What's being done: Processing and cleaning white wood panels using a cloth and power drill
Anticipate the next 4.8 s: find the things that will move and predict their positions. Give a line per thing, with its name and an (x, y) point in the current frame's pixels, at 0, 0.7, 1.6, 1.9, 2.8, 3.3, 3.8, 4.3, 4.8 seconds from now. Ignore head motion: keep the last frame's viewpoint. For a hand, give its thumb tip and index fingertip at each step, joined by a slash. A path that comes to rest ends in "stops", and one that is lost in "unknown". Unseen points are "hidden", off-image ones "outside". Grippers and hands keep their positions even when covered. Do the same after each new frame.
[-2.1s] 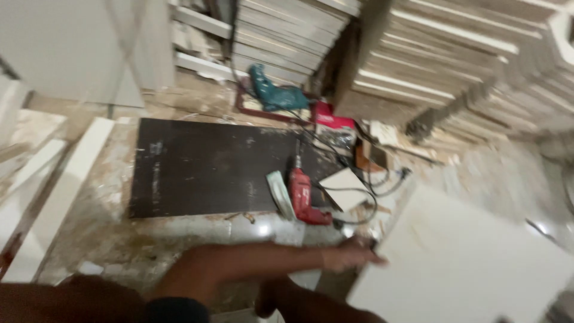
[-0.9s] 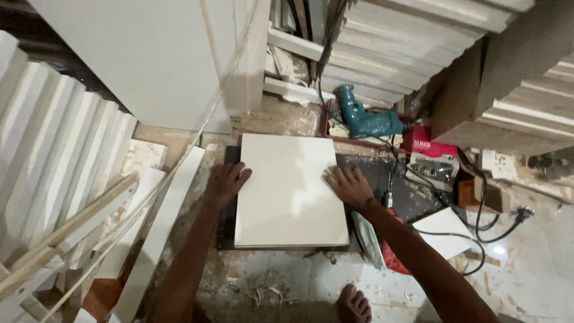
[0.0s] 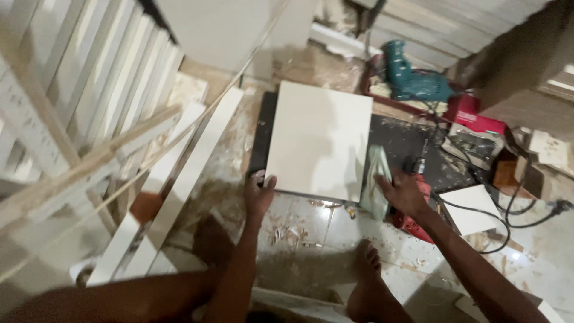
green face mask used as a cloth: (377, 182) (277, 88) (334, 182) (360, 118) (299, 114) (386, 193) (399, 187) stops
left hand: (273, 175)/(263, 172) (269, 189)/(262, 189) (265, 184)/(262, 183) (263, 185)/(260, 183) (269, 187)/(256, 181) (269, 188)/(255, 183) (266, 190)/(261, 176) (270, 185)/(263, 175) (271, 186)/(262, 179)
right hand: (375, 176)/(384, 186) (278, 118)/(273, 99) (337, 211)/(333, 192) (349, 148)/(356, 127) (298, 140)/(294, 127) (380, 203)/(384, 204) (346, 206)/(359, 197) (348, 208)/(359, 202) (352, 206)/(363, 205)

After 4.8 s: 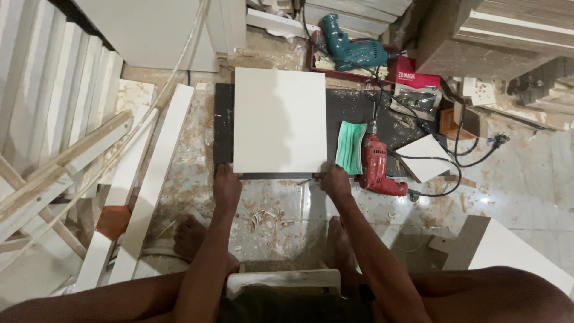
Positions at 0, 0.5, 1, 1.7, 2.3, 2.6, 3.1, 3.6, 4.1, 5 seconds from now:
red power drill: (375, 163) (375, 163) (377, 158) (409, 158) (359, 152) (358, 154) (353, 152) (348, 162) (344, 163) (341, 159)
left hand: (239, 171)/(228, 166) (247, 175)/(234, 149) (324, 164)/(328, 163) (292, 173)/(301, 151) (282, 172)/(296, 154) (280, 171)/(295, 154) stops
right hand: (320, 175)/(329, 172) (347, 177)/(357, 167) (381, 185)/(389, 144) (410, 179)/(413, 158) (355, 174)/(349, 149) (354, 177)/(348, 152) (348, 169)/(348, 151) (342, 172)/(343, 153) (335, 170)/(337, 154) (339, 172)/(337, 150)

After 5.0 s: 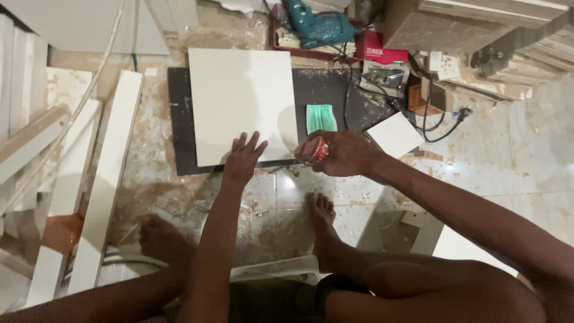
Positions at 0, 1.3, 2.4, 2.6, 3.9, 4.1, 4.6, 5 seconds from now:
red power drill: (313, 149) (323, 137) (323, 134) (318, 133) (315, 136) (325, 126) (335, 106) (234, 136)
left hand: (251, 160)/(267, 143) (251, 159)/(266, 143) (250, 159)/(267, 143) (251, 160)/(266, 143) (249, 165)/(267, 145) (251, 162)/(267, 143) (313, 190)/(312, 179) (234, 166)/(224, 174)
right hand: (310, 166)/(306, 142) (317, 158)/(316, 133) (315, 148)/(318, 129) (308, 146)/(314, 129) (306, 149)/(311, 131) (314, 146)/(321, 124) (327, 129)/(326, 96) (232, 160)/(229, 127)

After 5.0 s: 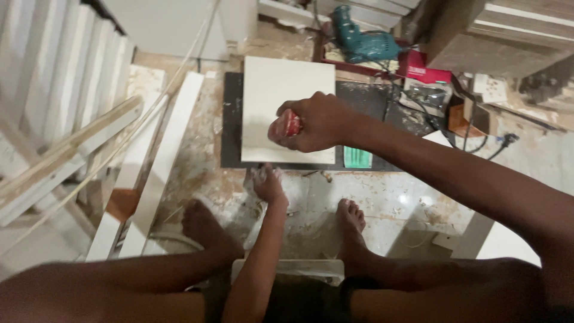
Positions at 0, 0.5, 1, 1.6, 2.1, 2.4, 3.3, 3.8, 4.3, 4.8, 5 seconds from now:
red power drill: (285, 126) (241, 147) (239, 147) (237, 145) (237, 140) (237, 142) (234, 134) stops
left hand: (271, 163)/(261, 170) (265, 162)/(262, 170) (264, 167)/(265, 169) (265, 163)/(262, 166) (261, 165)/(262, 169) (260, 166)/(262, 171) (267, 162)/(266, 169) (268, 162)/(262, 168) (269, 160)/(261, 164) (262, 165)/(264, 168) (260, 165)/(259, 170)
right hand: (282, 146)/(281, 119) (237, 166)/(237, 139) (235, 166)/(237, 141) (237, 160)/(239, 139) (238, 154)/(241, 135) (237, 154)/(240, 136) (229, 152)/(234, 128) (231, 153)/(235, 126) (231, 150)/(237, 127) (234, 147)/(239, 126) (235, 146)/(239, 128)

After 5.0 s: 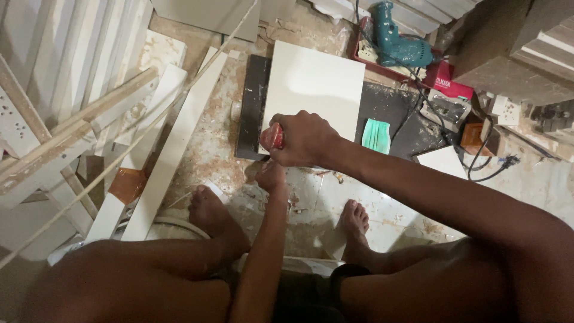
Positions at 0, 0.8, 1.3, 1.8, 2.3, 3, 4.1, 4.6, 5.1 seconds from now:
white wood panel: (313, 105) (313, 105) (313, 105) (313, 105) (313, 105) (312, 109) (469, 129) outside outside
red power drill: (273, 136) (274, 132) (363, 139) (374, 178) (413, 159) (421, 167) stops
left hand: (274, 160)/(271, 163) (284, 153)/(276, 157) (313, 154)/(316, 156) (364, 191)/(368, 173) (355, 173)/(347, 147) (269, 148)/(258, 150) unknown
right hand: (271, 151)/(274, 128) (269, 146)/(273, 126) (365, 168)/(368, 131) (373, 206)/(394, 165) (398, 170)/(423, 160) (384, 170)/(395, 155) (554, 214)/outside outside outside

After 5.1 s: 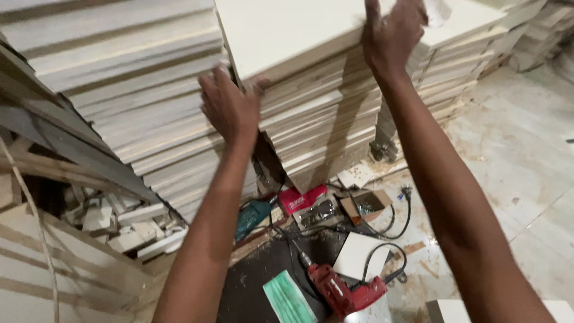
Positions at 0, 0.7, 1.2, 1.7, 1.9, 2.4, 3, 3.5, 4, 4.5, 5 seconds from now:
white wood panel: (498, 314) (498, 314) outside outside outside outside outside outside outside outside outside
left hand: (266, 80)/(225, 70) outside outside outside outside outside outside outside outside outside outside
right hand: outside outside outside outside outside (418, 308)/(428, 308) (226, 301)/(216, 311) (235, 286)/(218, 289) outside/(266, 321) outside outside

